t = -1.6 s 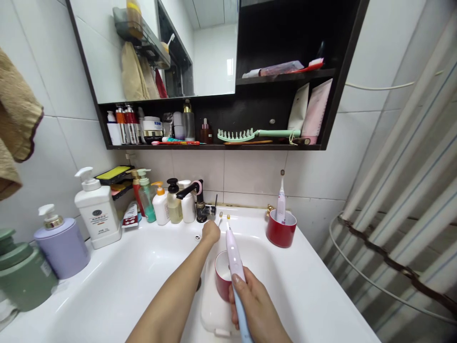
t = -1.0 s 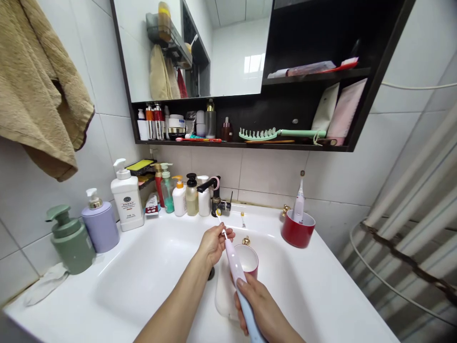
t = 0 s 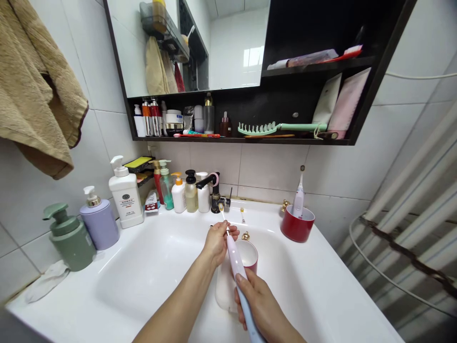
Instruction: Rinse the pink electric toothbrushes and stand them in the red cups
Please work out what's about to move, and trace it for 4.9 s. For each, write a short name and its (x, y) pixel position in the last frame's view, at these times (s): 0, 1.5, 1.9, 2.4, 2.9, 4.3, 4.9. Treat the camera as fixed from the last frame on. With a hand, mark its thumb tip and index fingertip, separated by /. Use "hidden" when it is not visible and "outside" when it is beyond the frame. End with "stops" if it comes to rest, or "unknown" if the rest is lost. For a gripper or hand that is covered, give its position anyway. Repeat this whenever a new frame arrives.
pink and blue electric toothbrush: (239, 276) (253, 225) (245, 236) (262, 199) (266, 191) stops
pink Hello Kitty electric toothbrush: (298, 201) (298, 201) (298, 201) (298, 201) (298, 201) (302, 202) (263, 233)
red cup: (247, 259) (247, 259) (249, 269) (269, 222) (272, 212) (266, 212) (266, 212)
red cup: (297, 223) (297, 223) (297, 223) (297, 223) (297, 223) (299, 227) (247, 265)
white toothbrush head: (224, 214) (267, 183) (245, 203) (261, 174) (265, 169) stops
white toothbrush head: (302, 175) (302, 175) (302, 175) (302, 175) (302, 175) (307, 175) (272, 204)
left hand: (228, 221)/(229, 225) (232, 235)/(235, 233) (241, 268)/(246, 267) (264, 222)/(268, 221) (268, 211)/(274, 206) (260, 240)/(261, 257) (291, 243)/(282, 233)
right hand: (235, 270)/(235, 282) (250, 229)/(247, 227) (247, 240)/(242, 240) (276, 220)/(278, 211) (275, 217)/(278, 206) (309, 222)/(307, 218) (260, 273)/(260, 265)

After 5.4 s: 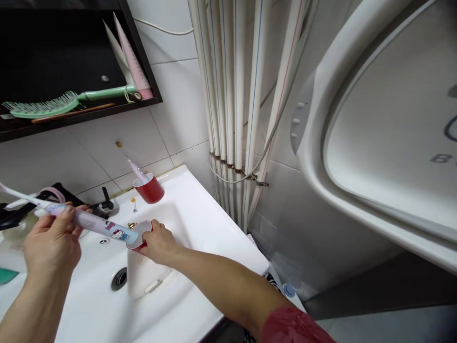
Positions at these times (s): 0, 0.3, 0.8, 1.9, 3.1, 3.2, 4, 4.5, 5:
pink Hello Kitty electric toothbrush: (96, 225) (108, 240) (103, 246) (117, 274) (113, 268) (111, 266) (120, 274) (116, 276) (121, 274)
white toothbrush head: (134, 204) (134, 204) (134, 204) (134, 204) (134, 204) (134, 204) (80, 235) (87, 229) (92, 226)
white toothbrush head: (18, 194) (41, 205) (52, 233) (58, 237) (118, 207) (120, 204) (101, 216) stops
left hand: (77, 209)/(72, 203) (91, 224)/(88, 219) (74, 237)/(76, 235) (80, 241)/(84, 240) (122, 208)/(120, 212) (126, 206)/(123, 208) (72, 243)/(72, 248) (77, 238)/(78, 243) (82, 235)/(85, 241)
right hand: (137, 250)/(142, 242) (141, 253)/(142, 243) (130, 231)/(126, 242) (95, 280)/(102, 285) (93, 286)/(101, 282) (91, 284)/(100, 279) (98, 290)/(109, 289) (90, 286)/(98, 288) (95, 286)/(106, 289)

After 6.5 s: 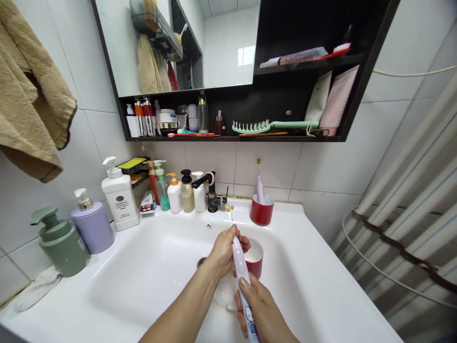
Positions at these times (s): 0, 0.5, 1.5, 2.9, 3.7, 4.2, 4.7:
pink and blue electric toothbrush: (260, 191) (260, 191) (260, 191) (252, 237) (252, 279) (243, 279) (239, 283)
pink Hello Kitty electric toothbrush: (243, 281) (243, 280) (278, 223) (300, 199) stops
red cup: (261, 210) (261, 210) (261, 210) (252, 267) (244, 260) stops
red cup: (253, 259) (253, 259) (283, 259) (294, 219) stops
white toothbrush head: (258, 168) (258, 168) (258, 168) (254, 204) (227, 222) (221, 219) (219, 221)
white toothbrush head: (230, 214) (231, 210) (281, 189) (309, 173) stops
left hand: (235, 224)/(238, 236) (235, 221)/(242, 231) (280, 257)/(286, 254) (248, 268)/(252, 265) (237, 231)/(241, 237) (228, 226)/(230, 234) (225, 228)/(227, 234)
right hand: (241, 274)/(237, 284) (243, 265)/(235, 270) (276, 226)/(274, 229) (248, 236)/(247, 236) (240, 270)/(238, 273) (234, 270)/(233, 277) (232, 267)/(231, 280)

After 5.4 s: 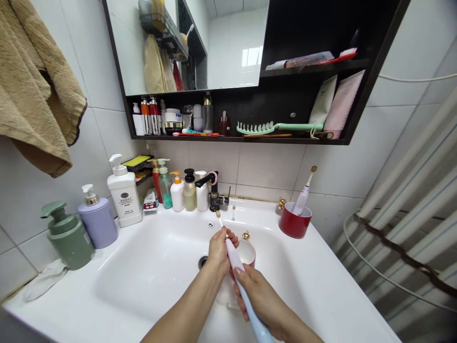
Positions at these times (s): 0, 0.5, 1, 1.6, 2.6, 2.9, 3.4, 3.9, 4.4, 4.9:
pink and blue electric toothbrush: (242, 283) (241, 289) (259, 262) (258, 266) (248, 281) (250, 280) (252, 281) (250, 281) (248, 235) (263, 207)
red cup: (246, 255) (246, 255) (246, 255) (246, 255) (246, 255) (246, 255) (246, 255) (246, 255) (245, 268) (262, 234)
white toothbrush head: (220, 220) (207, 216) (248, 209) (243, 213) stops
white toothbrush head: (233, 212) (233, 212) hidden hidden (230, 218) (234, 218) (236, 217) (236, 216) (252, 191) (266, 179)
left hand: (226, 227)/(228, 232) (214, 223)/(218, 227) (247, 215)/(246, 214) unknown
right hand: (236, 267)/(235, 281) (236, 278)/(237, 290) (253, 260)/(245, 264) (251, 263)/(246, 270) (242, 266)/(242, 280) (243, 267)/(242, 279) (245, 264)/(245, 279) (245, 265)/(242, 278) (247, 226)/(244, 224) (261, 209)/(259, 205)

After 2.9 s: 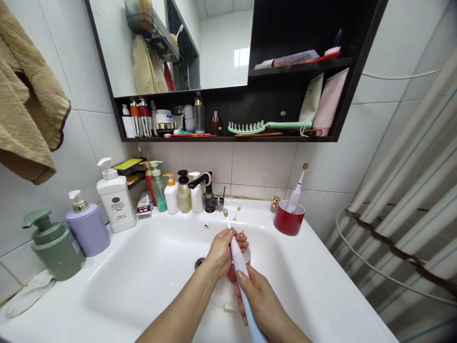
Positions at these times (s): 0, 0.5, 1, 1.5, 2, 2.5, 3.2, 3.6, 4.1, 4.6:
pink and blue electric toothbrush: (243, 282) (245, 283) (243, 283) (242, 235) (256, 206) (262, 193) stops
pink Hello Kitty electric toothbrush: (294, 197) (294, 197) (294, 197) (294, 197) (294, 197) (294, 197) (294, 197) (294, 197) (295, 198) (273, 238)
red cup: (241, 262) (241, 262) (241, 262) (240, 269) (256, 234) (261, 211) stops
red cup: (288, 217) (288, 217) (288, 217) (288, 217) (288, 217) (288, 217) (288, 217) (288, 217) (287, 219) (260, 258)
white toothbrush head: (303, 172) (303, 172) (303, 172) (303, 172) (303, 172) (303, 172) (303, 172) (303, 172) (303, 173) (289, 201)
white toothbrush head: (228, 219) (229, 218) (229, 216) (245, 191) (259, 178) (266, 169) stops
left hand: (235, 228)/(237, 234) (236, 229)/(240, 236) (236, 229)/(238, 234) (234, 272)/(239, 266) (254, 233)/(256, 229) (261, 209)/(265, 209) (273, 213)/(247, 179) (231, 200)/(248, 231) (228, 230)/(235, 253) (258, 230)/(253, 220)
right hand: (236, 269)/(236, 280) (238, 266)/(238, 281) (238, 267)/(236, 280) (241, 226)/(238, 224) (255, 208)/(253, 204) (268, 203)/(268, 199) (278, 205)/(290, 175) (276, 207)/(271, 237) (285, 213)/(290, 214) (263, 262)/(261, 260)

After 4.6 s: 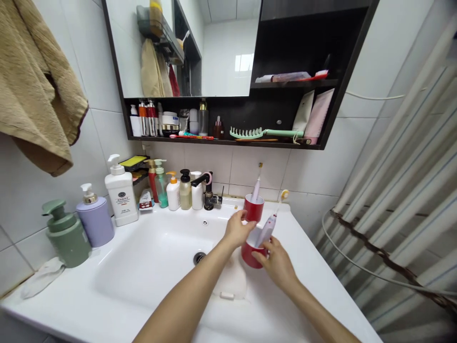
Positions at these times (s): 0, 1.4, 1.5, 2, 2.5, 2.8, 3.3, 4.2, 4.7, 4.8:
pink Hello Kitty electric toothbrush: (266, 232) (234, 257) (234, 259) (228, 265) (237, 248) (240, 246) (242, 247) (233, 260) stops
red cup: (255, 250) (236, 250) stops
white toothbrush head: (282, 200) (218, 212) (217, 213) (203, 209) (224, 208) (233, 208) (230, 202) (219, 208) stops
left hand: (254, 224)/(250, 215) (224, 221)/(226, 223) (223, 221)/(225, 223) (213, 217)/(214, 218) unknown
right hand: (257, 251)/(256, 250) (230, 260)/(229, 263) (230, 259)/(229, 266) (228, 265)/(229, 274) (233, 257)/(231, 263) (235, 256)/(227, 254) (237, 253)/(233, 259) (230, 262)/(227, 262) stops

